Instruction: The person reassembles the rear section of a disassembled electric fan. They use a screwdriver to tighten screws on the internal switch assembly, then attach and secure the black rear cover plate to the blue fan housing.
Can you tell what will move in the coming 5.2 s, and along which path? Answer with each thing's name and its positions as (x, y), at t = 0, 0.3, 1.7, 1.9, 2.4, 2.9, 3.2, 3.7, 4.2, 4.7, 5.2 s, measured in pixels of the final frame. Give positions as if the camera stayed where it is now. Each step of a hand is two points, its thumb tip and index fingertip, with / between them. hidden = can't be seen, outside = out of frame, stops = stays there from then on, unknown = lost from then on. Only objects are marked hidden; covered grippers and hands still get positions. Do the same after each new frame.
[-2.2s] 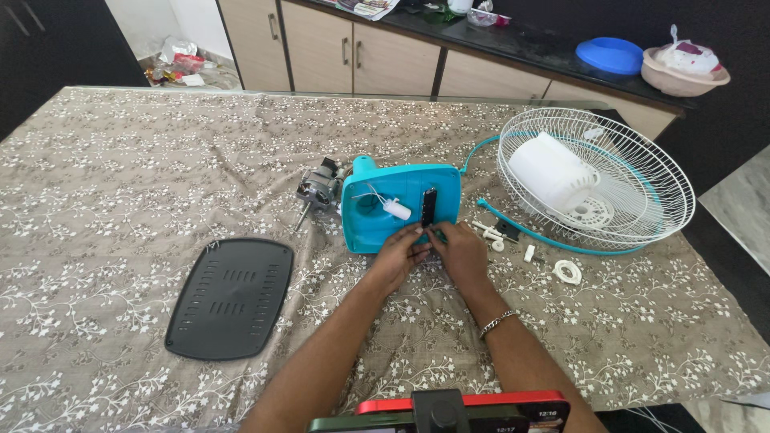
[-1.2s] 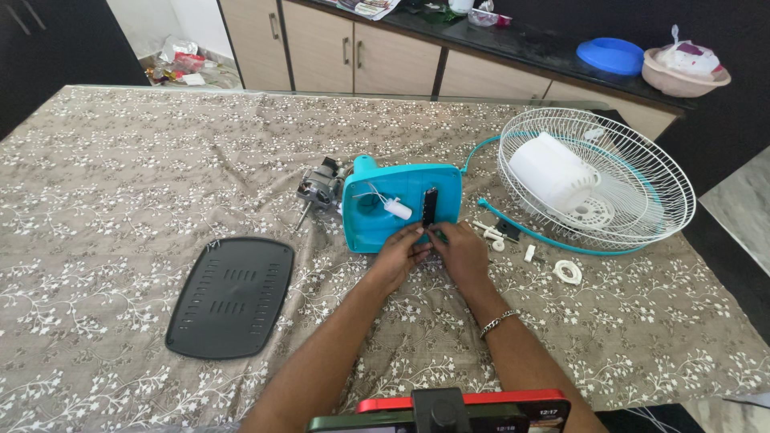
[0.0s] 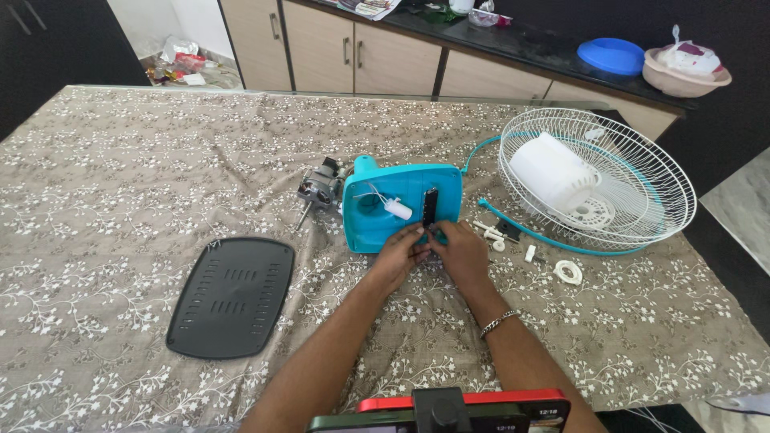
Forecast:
green screwdriver: (440, 235) (439, 235) (436, 235) (435, 234) (436, 234) (436, 234) (437, 233) (437, 233) (445, 232) (459, 228) (463, 227)
left hand: (419, 231)/(423, 226) (420, 231)/(424, 225) (420, 231)/(424, 225) (420, 231)/(424, 225) (420, 231)/(424, 225) (420, 231)/(424, 225) (420, 231)/(424, 225) (419, 230)/(423, 224) (421, 233)/(419, 225) (444, 235)/(443, 193) (566, 351)/(627, 390)
right hand: (428, 237)/(435, 228) (428, 235)/(434, 228) (427, 236)/(435, 230) (428, 237)/(437, 231) (428, 230)/(437, 232) (427, 234)/(437, 231) (427, 230)/(436, 234) (426, 231)/(434, 231) (433, 225)/(443, 230) (446, 226)/(452, 215) (443, 222)/(442, 214)

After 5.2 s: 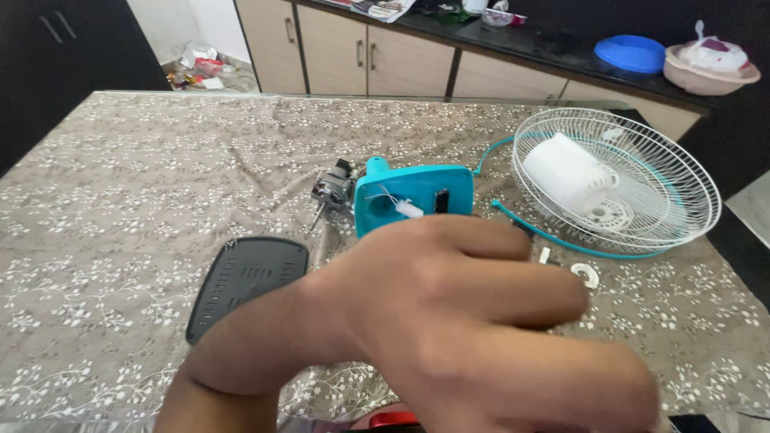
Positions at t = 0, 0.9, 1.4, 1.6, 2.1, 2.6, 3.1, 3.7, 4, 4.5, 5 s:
green screwdriver: (471, 227) (478, 224) (452, 252) (450, 258) (450, 251) (450, 254) (448, 246) (444, 241) stops
left hand: (573, 351)/(635, 391) (419, 206)/(437, 186) (433, 179)/(416, 167) (433, 181)/(414, 172) (440, 176)/(428, 171) (438, 175)/(426, 171) stops
right hand: (451, 222)/(449, 214) (464, 217)/(466, 223) (450, 249)/(443, 249) (450, 251)/(437, 251) (450, 254)/(450, 250) (444, 258)/(453, 253) (446, 249)/(454, 250) (447, 242)/(442, 245) (443, 245)/(445, 243) (444, 239)/(439, 246) (443, 241)/(448, 243)

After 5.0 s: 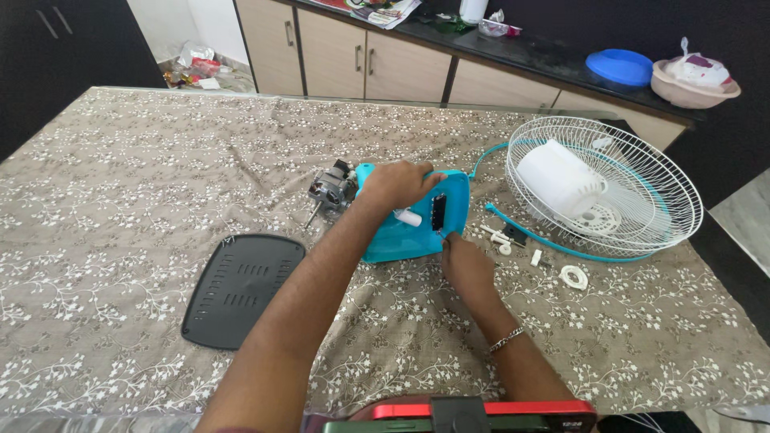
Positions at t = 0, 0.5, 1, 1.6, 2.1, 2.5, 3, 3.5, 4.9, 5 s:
green screwdriver: (446, 242) (453, 240) (446, 243) (446, 240) (452, 250) (447, 241) (447, 240) (456, 262) (467, 268) (469, 269)
left hand: (441, 177)/(427, 172) (442, 175)/(428, 170) (442, 177)/(428, 173) (444, 178)/(429, 174) (442, 177)/(427, 173) (441, 176)/(425, 172) (442, 177)/(425, 174) (442, 179)/(428, 173) (213, 272)/(206, 272) (211, 271)/(195, 273)
right hand: (446, 245)/(451, 246) (444, 234)/(439, 245) (444, 249)/(449, 242) (449, 250)/(453, 246) (448, 235)/(444, 236) (444, 239)/(439, 245) (441, 233)/(433, 240) (442, 234)/(439, 239) (463, 270)/(467, 261) (463, 272)/(467, 261)

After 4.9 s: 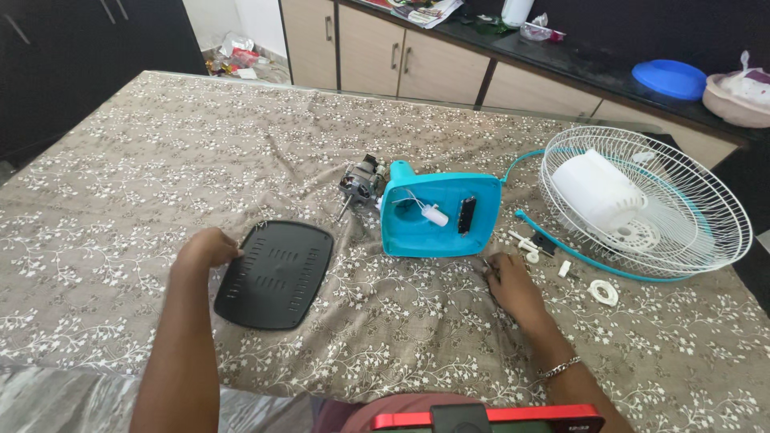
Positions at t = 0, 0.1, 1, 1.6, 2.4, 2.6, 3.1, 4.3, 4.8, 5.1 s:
black cover plate: (276, 275) (274, 275) (356, 315) (415, 291) (413, 275) (426, 263) (440, 218) (312, 243) (311, 253) (309, 258)
green screwdriver: (492, 269) (493, 270) hidden hidden (520, 292) stops
bunch of small screws: (261, 225) (261, 225) (390, 260) (450, 245) (462, 254) (468, 248) hidden hidden hidden hidden
left hand: (241, 254)/(235, 252) (240, 252)/(225, 253) (349, 263)/(353, 257) (414, 242)/(416, 238) (436, 234)/(439, 229) (460, 215)/(459, 216) (510, 233)/(507, 233) (308, 198)/(311, 191) (305, 215)/(306, 208) (302, 207)/(294, 214)
right hand: (487, 272)/(492, 262) (488, 273)/(492, 262) (461, 271)/(455, 259) (448, 250)/(442, 239) (471, 237)/(447, 237) (475, 240)/(460, 237) (494, 228)/(472, 220) (420, 292)/(437, 273) (422, 285)/(433, 280) (422, 285)/(435, 280)

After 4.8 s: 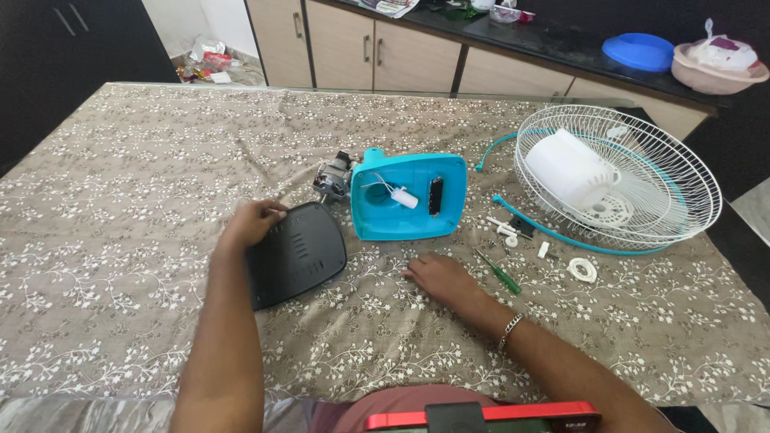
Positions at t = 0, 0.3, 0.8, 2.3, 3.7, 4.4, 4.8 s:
black cover plate: (291, 254) (289, 259) (283, 260) (321, 201) (407, 199) (407, 200) (407, 209)
blue fan housing: (408, 196) (408, 196) (408, 196) (408, 196) (408, 196) (402, 156) (403, 164)
left hand: (283, 216)/(284, 209) (280, 208)/(273, 216) (278, 211)/(271, 216) (299, 184)/(294, 168) (351, 212)/(344, 204) (361, 214)/(349, 187) (364, 200)/(352, 186)
right hand: (405, 276)/(416, 270) (405, 276)/(418, 270) (474, 205)/(476, 221) (479, 185)/(457, 208) (458, 186)/(466, 172) (445, 197)/(450, 183) (465, 189)/(452, 187)

